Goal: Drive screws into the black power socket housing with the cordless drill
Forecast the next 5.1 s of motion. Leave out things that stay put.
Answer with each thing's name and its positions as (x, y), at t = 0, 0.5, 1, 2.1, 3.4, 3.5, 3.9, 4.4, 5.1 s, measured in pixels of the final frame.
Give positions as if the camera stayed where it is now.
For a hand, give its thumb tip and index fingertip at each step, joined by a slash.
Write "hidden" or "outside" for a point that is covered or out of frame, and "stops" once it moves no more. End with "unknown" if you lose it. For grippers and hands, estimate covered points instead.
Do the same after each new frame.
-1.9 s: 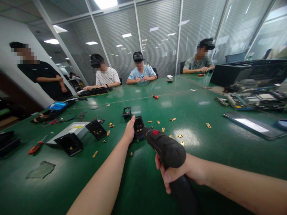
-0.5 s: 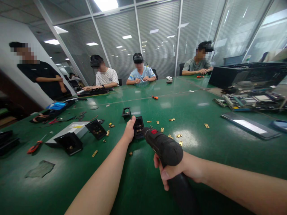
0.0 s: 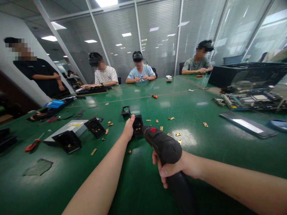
right hand: (162, 178)/(156, 163) (163, 180)/(153, 163) (165, 179)/(161, 165) (164, 178)/(161, 166) (164, 180)/(159, 164) stops

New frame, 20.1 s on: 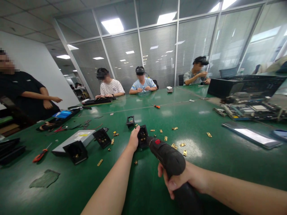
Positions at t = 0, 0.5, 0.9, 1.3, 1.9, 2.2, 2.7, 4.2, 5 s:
black cordless drill: (170, 161) (171, 160) (171, 159) (171, 160) (170, 160) (171, 159) (171, 159) (185, 159) (182, 150)
left hand: (139, 126)/(144, 130) (139, 126)/(144, 129) (140, 126)/(144, 130) (140, 126)/(144, 130) (140, 126)/(144, 129) (140, 126)/(145, 129) (140, 126)/(144, 129) (130, 123)/(139, 124) (135, 126)/(142, 128)
right hand: (173, 192)/(161, 177) (173, 192)/(161, 176) (173, 192)/(160, 176) (172, 191)/(160, 176) (171, 191)/(158, 175) (172, 191)/(158, 174) (170, 191)/(159, 172) (174, 174)/(166, 151) (173, 164)/(163, 146)

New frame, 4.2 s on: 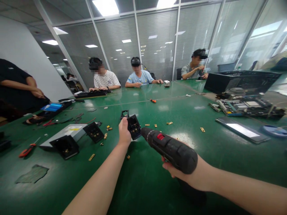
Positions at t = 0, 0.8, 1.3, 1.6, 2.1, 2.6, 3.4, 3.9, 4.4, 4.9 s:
black cordless drill: (176, 155) (174, 146) (175, 144) stops
left hand: (122, 118)/(132, 119) (128, 121)/(136, 123) (129, 121)/(137, 122) unknown
right hand: (164, 170)/(158, 147) (164, 160)/(156, 142) (167, 163)/(163, 121) (167, 158)/(160, 125) (186, 138)/(160, 128) (182, 138)/(160, 128) (179, 131)/(160, 129) (181, 128)/(161, 130) stops

